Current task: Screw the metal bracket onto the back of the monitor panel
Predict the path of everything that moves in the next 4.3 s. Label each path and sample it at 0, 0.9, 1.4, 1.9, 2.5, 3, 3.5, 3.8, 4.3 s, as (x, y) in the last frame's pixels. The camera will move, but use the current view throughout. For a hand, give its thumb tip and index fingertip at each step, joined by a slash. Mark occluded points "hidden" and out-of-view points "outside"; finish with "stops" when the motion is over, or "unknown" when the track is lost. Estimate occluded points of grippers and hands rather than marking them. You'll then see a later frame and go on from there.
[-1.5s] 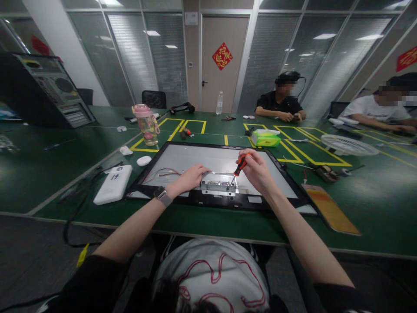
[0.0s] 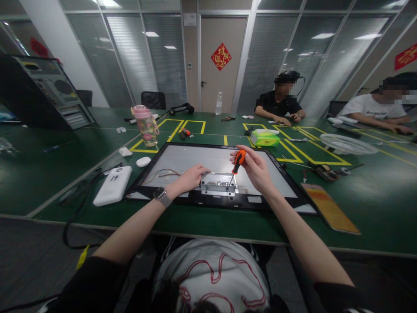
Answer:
orange and black screwdriver: (236, 167) (237, 169) (237, 168) (237, 168) (236, 167) (237, 166) (227, 168) (225, 169) (215, 173)
right hand: (246, 154)/(238, 148) (239, 160)/(238, 152) (239, 160)/(240, 153) (247, 153)/(242, 153) (246, 153)/(238, 146) (243, 157)/(245, 148) (231, 162)/(235, 155) (230, 164)/(234, 156) (219, 172)/(216, 160)

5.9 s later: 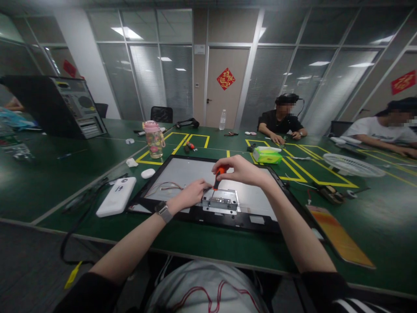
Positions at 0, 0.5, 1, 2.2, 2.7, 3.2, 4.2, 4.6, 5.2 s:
left hand: (204, 190)/(213, 188) (202, 190)/(212, 189) (206, 186)/(206, 190) (206, 187)/(208, 189) (198, 181)/(204, 177) (200, 187)/(203, 190) (199, 197)/(201, 196) stops
right hand: (218, 177)/(212, 174) (219, 171)/(212, 170) (214, 175)/(218, 174) (219, 180)/(219, 175) (218, 180)/(217, 177) (217, 176)/(222, 178) (218, 184)/(220, 176) (217, 178)/(223, 179) (218, 183)/(220, 176)

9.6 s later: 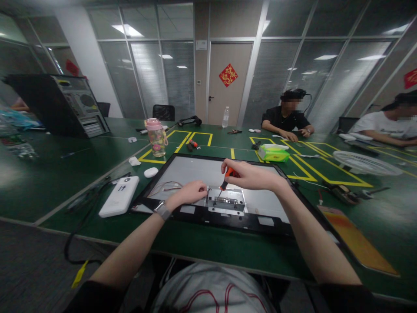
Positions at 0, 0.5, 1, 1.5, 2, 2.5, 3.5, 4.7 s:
right hand: (227, 179)/(224, 175) (221, 174)/(226, 177) (228, 177)/(224, 175) (226, 175)/(224, 174) (218, 168)/(226, 177) (227, 173)/(216, 171) (218, 166)/(221, 175) (225, 171)/(223, 175)

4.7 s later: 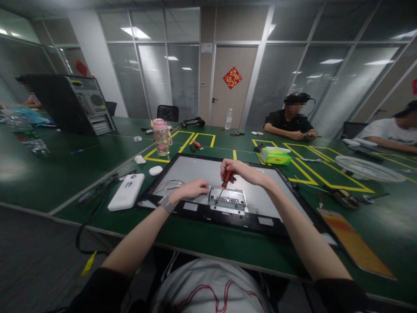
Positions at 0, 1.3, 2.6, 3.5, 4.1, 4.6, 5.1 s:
right hand: (228, 171)/(226, 174) (224, 174)/(218, 169) (223, 174)/(213, 166) (223, 174)/(215, 166) (226, 173)/(220, 163) (229, 178)/(225, 168) (231, 176)/(226, 162)

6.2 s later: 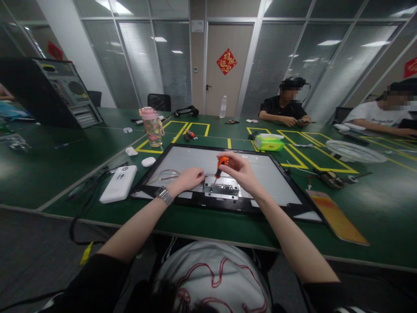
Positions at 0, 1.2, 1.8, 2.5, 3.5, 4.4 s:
right hand: (221, 167)/(218, 158) (221, 168)/(217, 154) (220, 173)/(216, 159) (220, 172)/(220, 153) (221, 168)/(216, 152) (221, 166)/(222, 151)

